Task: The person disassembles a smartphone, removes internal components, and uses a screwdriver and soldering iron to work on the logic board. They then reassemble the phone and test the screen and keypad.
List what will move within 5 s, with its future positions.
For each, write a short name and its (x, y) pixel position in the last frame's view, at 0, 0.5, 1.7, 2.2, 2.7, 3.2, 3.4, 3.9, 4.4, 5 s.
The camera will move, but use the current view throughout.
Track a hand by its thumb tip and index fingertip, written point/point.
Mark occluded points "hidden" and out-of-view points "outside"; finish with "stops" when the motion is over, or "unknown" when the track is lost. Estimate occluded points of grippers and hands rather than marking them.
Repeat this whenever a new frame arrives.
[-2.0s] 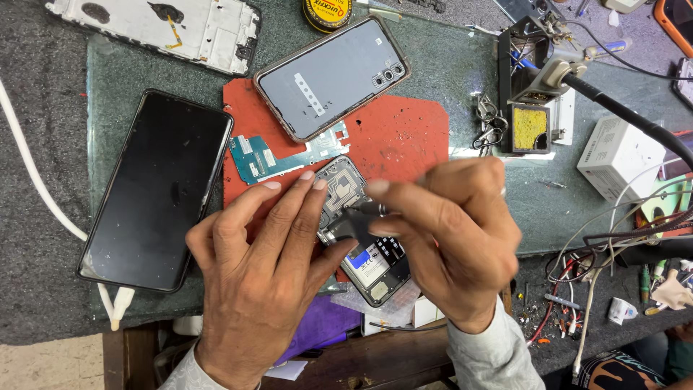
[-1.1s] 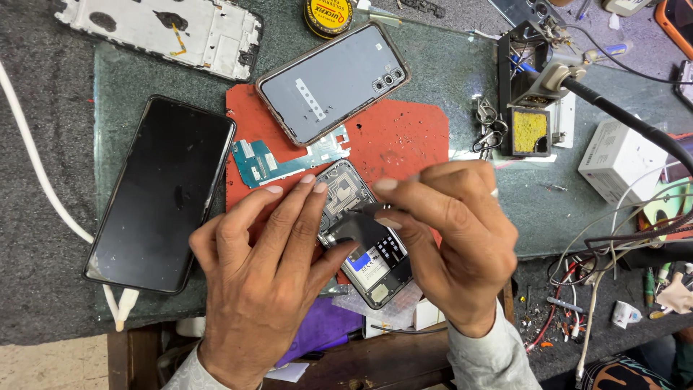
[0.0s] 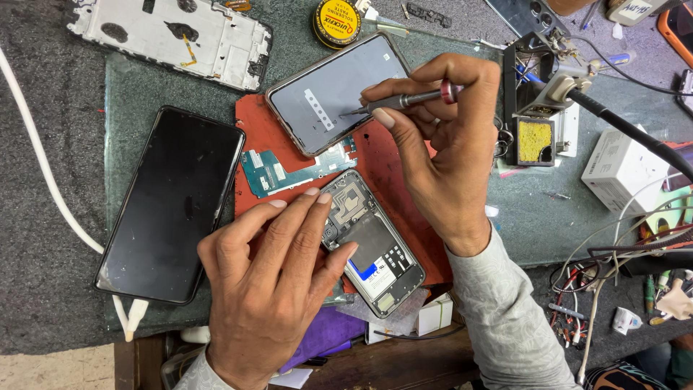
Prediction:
silver precision screwdriver with red cap: (404, 101) (425, 229) (403, 247) (385, 261) hidden hidden hidden hidden (418, 171) (395, 121)
left hand: (354, 254)/(319, 201) (358, 259)/(321, 196) (361, 270)/(322, 195) (355, 269)/(321, 198) (349, 276)/(318, 198) (349, 271)/(322, 199) (348, 271)/(320, 199) (349, 269)/(318, 199) (355, 268)/(315, 197) (354, 265)/(315, 196)
right hand: (384, 106)/(425, 68) (410, 229)/(461, 218) (392, 252)/(432, 239) (378, 266)/(372, 254) (336, 271)/(341, 236) (328, 271)/(340, 227) (330, 270)/(342, 239) (335, 266)/(336, 233) (382, 189)/(422, 135) (381, 129)/(420, 110)

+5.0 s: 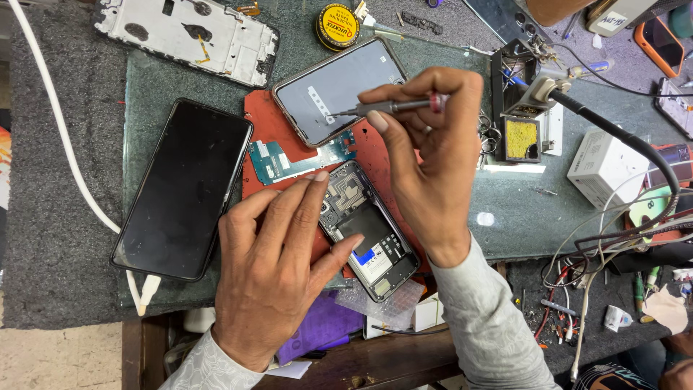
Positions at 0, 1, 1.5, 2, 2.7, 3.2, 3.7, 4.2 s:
silver precision screwdriver with red cap: (392, 107) (410, 220) (409, 223) (385, 196) (361, 195) (358, 190) (355, 194) (376, 100)
left hand: (356, 243)/(320, 175) (331, 225)/(328, 208) (326, 232)/(331, 212) (348, 241)/(318, 183) (345, 237)/(317, 180) stops
right hand: (379, 115)/(414, 96) (405, 225)/(448, 210) (398, 229)/(447, 209) (377, 199)/(406, 168) (373, 193)/(360, 161) (370, 185)/(361, 165) (375, 190)/(348, 160) (369, 109)/(394, 76)

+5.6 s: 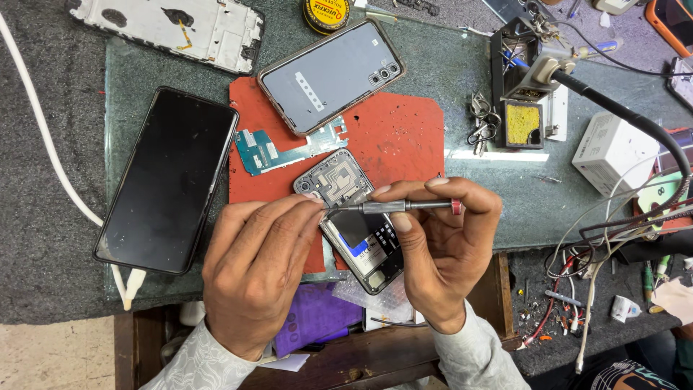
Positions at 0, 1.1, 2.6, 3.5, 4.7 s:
silver precision screwdriver with red cap: (395, 206) (386, 141) (367, 131) (388, 77) (410, 176)
left hand: (314, 219)/(312, 200) (332, 227)/(304, 170) (333, 224)/(303, 166) (333, 222)/(300, 164) (318, 212)/(292, 178)
right hand: (400, 213)/(437, 186) (394, 144)/(413, 99) (365, 121)/(366, 90) (375, 82)/(409, 38) (404, 179)/(446, 149)

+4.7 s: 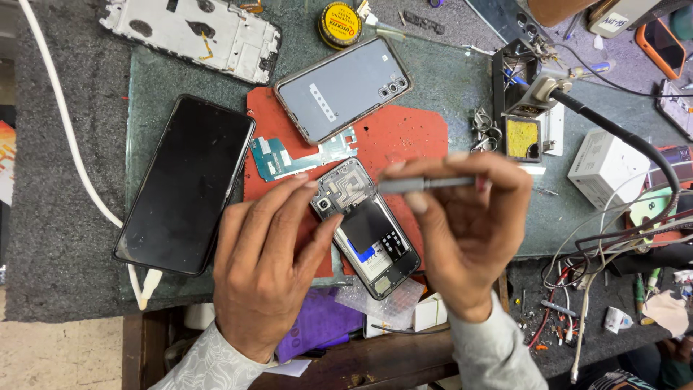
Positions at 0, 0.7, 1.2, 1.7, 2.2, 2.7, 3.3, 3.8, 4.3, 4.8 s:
silver precision screwdriver with red cap: (422, 184) (403, 210) (394, 215) (357, 191) (345, 179) (325, 182) (328, 173) (319, 177) (387, 89) (400, 93)
left hand: (330, 218)/(308, 184) (324, 218)/(320, 202) (320, 224)/(322, 202) (342, 233)/(303, 166) (342, 233)/(300, 163) (341, 231)/(299, 166) (339, 228)/(297, 167) (339, 228)/(295, 167) (340, 231)/(293, 159) (335, 225)/(292, 165)
right hand: (416, 187)/(459, 159) (406, 214)/(443, 189) (395, 221)/(431, 196) (358, 197)/(372, 150) (346, 186)/(357, 142) (334, 172)/(321, 150) (320, 183)/(318, 142) (309, 175)/(302, 144) (375, 93)/(412, 51) (389, 103)/(426, 56)

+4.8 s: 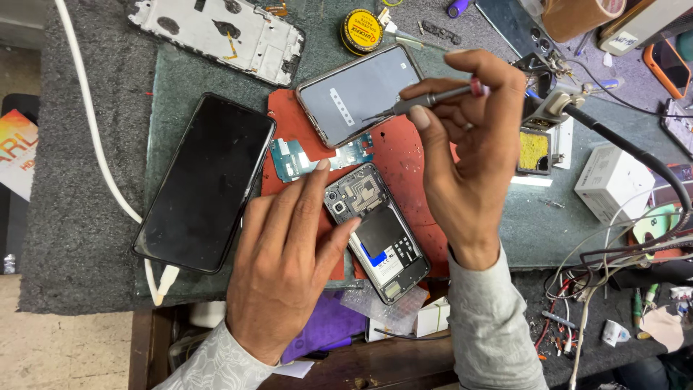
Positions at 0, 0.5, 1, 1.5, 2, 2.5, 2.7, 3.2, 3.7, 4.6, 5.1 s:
silver precision screwdriver with red cap: (427, 101) (422, 199) (424, 203) (424, 203) (447, 184) (409, 166) (405, 166) (395, 164) (394, 160) (430, 191) (417, 193)
left hand: (353, 227)/(316, 166) (354, 229)/(339, 196) (348, 226)/(343, 207) (347, 227)/(346, 208) (346, 225)/(345, 208) (340, 221)/(338, 206) (339, 223)/(337, 208) (340, 216)/(327, 217) (334, 215)/(323, 216) (348, 220)/(335, 211) (351, 227)/(338, 215)
right hand: (414, 110)/(455, 66) (418, 204)/(460, 162) (422, 210)/(464, 170) (421, 211)/(463, 168) (433, 188)/(483, 150) (403, 170)/(436, 129) (401, 171)/(429, 124) (408, 168)/(391, 128) (377, 159)/(391, 122) (436, 189)/(473, 145) (419, 194)/(452, 146)

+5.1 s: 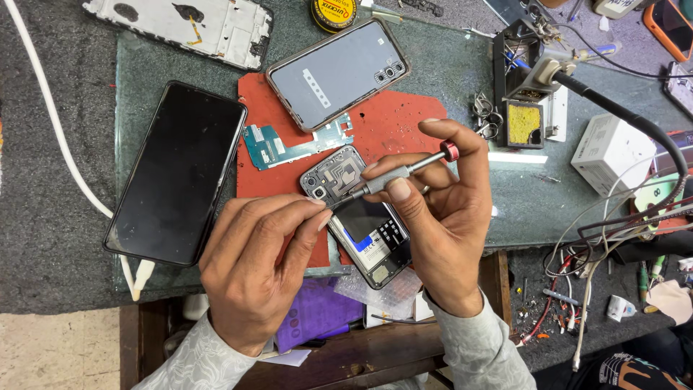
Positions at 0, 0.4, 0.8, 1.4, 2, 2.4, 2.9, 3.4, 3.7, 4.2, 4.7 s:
silver precision screwdriver with red cap: (393, 178) (390, 180) (362, 160) (339, 161) (335, 157) (348, 146) (361, 142) (478, 141) (482, 147) (475, 142) (472, 149)
left hand: (326, 216)/(312, 205) (326, 216)/(314, 204) (342, 223)/(300, 155) (339, 224)/(299, 157) (341, 224)/(302, 157) (340, 224)/(300, 155) (340, 226)/(302, 158) (339, 225)/(308, 158) (339, 222)/(310, 157) (340, 220)/(316, 157) (336, 218)/(316, 167)
right hand: (395, 179)/(429, 126) (390, 178)/(419, 133) (361, 170)/(384, 115) (349, 167)/(338, 118) (334, 162)/(335, 132) (336, 152)/(331, 116) (351, 158)/(358, 107) (471, 148)/(494, 141) (474, 150)/(485, 150) (480, 147)/(486, 148) (439, 213)/(447, 203)

